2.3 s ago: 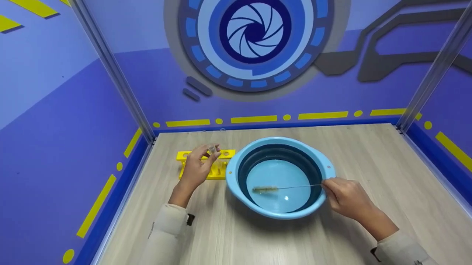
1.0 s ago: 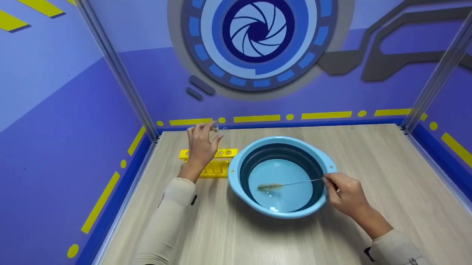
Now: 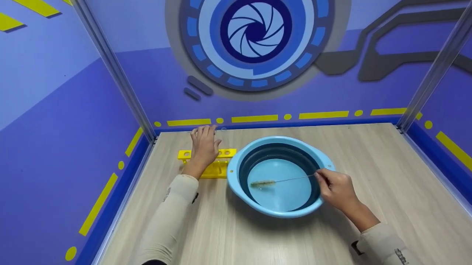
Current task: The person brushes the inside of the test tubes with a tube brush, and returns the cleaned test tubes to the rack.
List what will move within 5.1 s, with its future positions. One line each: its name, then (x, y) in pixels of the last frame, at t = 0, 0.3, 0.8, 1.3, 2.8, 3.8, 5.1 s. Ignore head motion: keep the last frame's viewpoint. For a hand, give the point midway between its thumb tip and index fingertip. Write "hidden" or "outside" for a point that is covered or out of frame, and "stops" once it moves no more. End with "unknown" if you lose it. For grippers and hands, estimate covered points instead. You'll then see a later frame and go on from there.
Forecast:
wire tube brush with bristle tip: (285, 180) (284, 179) (283, 178) (283, 179) (291, 182) (295, 180) (312, 161)
clear glass test tube: (226, 147) (226, 147) (226, 147) (226, 147) (226, 146) (227, 132) (228, 153)
left hand: (222, 135) (223, 135) (222, 135) (223, 134) (231, 137) (226, 121) (258, 156)
right hand: (317, 178) (316, 177) (316, 176) (316, 176) (323, 180) (327, 181) (359, 169)

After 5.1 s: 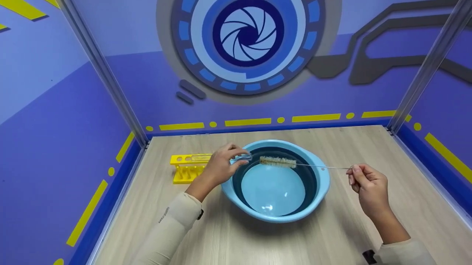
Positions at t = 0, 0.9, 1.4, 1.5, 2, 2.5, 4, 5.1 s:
wire tube brush with bristle tip: (306, 165) (303, 163) (299, 165) (299, 166) (291, 170) (282, 171) (262, 171) (259, 174)
clear glass test tube: (221, 158) (225, 157) (225, 158) (226, 157) (232, 162) (233, 163) (247, 167) (244, 171)
left hand: (252, 160) (258, 162) (258, 161) (259, 162) (263, 168) (264, 170) (281, 177) (280, 179)
right hand: (352, 172) (349, 169) (344, 172) (343, 173) (333, 178) (322, 179) (295, 189) (294, 186)

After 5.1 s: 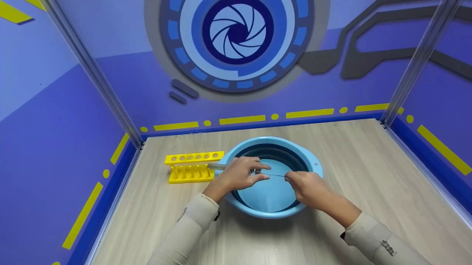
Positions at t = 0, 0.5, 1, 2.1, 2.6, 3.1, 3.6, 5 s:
wire tube brush with bristle tip: (252, 172) (252, 177) (254, 175) (255, 173) (261, 175) (268, 174) (275, 172) (282, 173)
clear glass test tube: (237, 169) (239, 174) (241, 172) (240, 169) (234, 171) (229, 168) (228, 163) (218, 169)
left hand: (273, 175) (274, 183) (273, 179) (271, 178) (265, 178) (259, 176) (256, 169) (249, 176)
right hand: (287, 182) (286, 187) (287, 189) (291, 189) (298, 189) (307, 189) (314, 187) (326, 182)

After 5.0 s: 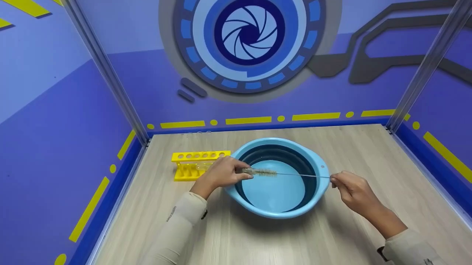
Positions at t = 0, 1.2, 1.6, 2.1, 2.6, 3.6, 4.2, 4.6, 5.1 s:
wire tube brush with bristle tip: (289, 174) (295, 168) (295, 166) (295, 164) (284, 166) (263, 165) (260, 164) (261, 167) (263, 167)
clear glass test tube: (225, 169) (225, 163) (226, 162) (228, 159) (233, 161) (251, 162) stops
left hand: (256, 176) (255, 167) (256, 167) (257, 163) (262, 165) (281, 168) (281, 169) (281, 171) (279, 172)
right hand: (333, 185) (335, 177) (335, 170) (335, 169) (324, 172) (297, 175) (296, 179) (298, 182) (303, 182)

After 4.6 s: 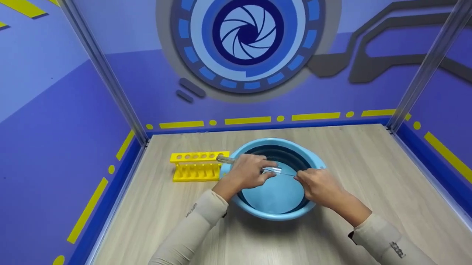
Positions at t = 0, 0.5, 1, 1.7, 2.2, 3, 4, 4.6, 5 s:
wire tube brush with bristle tip: (260, 168) (262, 168) (279, 174) (285, 176) (292, 177) (297, 173) (286, 174) (279, 172) (268, 172)
clear glass test tube: (249, 165) (248, 165) (232, 167) (231, 165) (226, 164) (228, 165) (235, 165) (237, 166) (242, 167)
left hand: (280, 173) (278, 173) (260, 172) (257, 171) (256, 169) (257, 171) (264, 171) (266, 170) (271, 172)
right hand: (297, 183) (302, 183) (319, 186) (328, 197) (337, 195) (340, 183) (329, 184) (320, 183) (308, 185)

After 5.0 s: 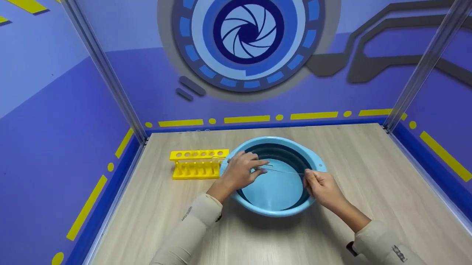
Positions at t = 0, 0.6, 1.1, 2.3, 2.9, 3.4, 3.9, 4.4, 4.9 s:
wire tube brush with bristle tip: (268, 169) (261, 170) (258, 170) (262, 173) (264, 171) (263, 176) (264, 178) (269, 175) (277, 175)
clear glass test tube: (242, 164) (248, 167) (247, 168) (249, 171) (250, 168) (248, 172) (246, 175) (243, 170) (239, 166)
left hand: (271, 169) (275, 172) (277, 174) (277, 179) (279, 174) (277, 180) (270, 185) (268, 181) (264, 174)
right hand: (308, 182) (297, 183) (291, 188) (300, 190) (303, 188) (302, 191) (300, 192) (308, 192) (317, 194)

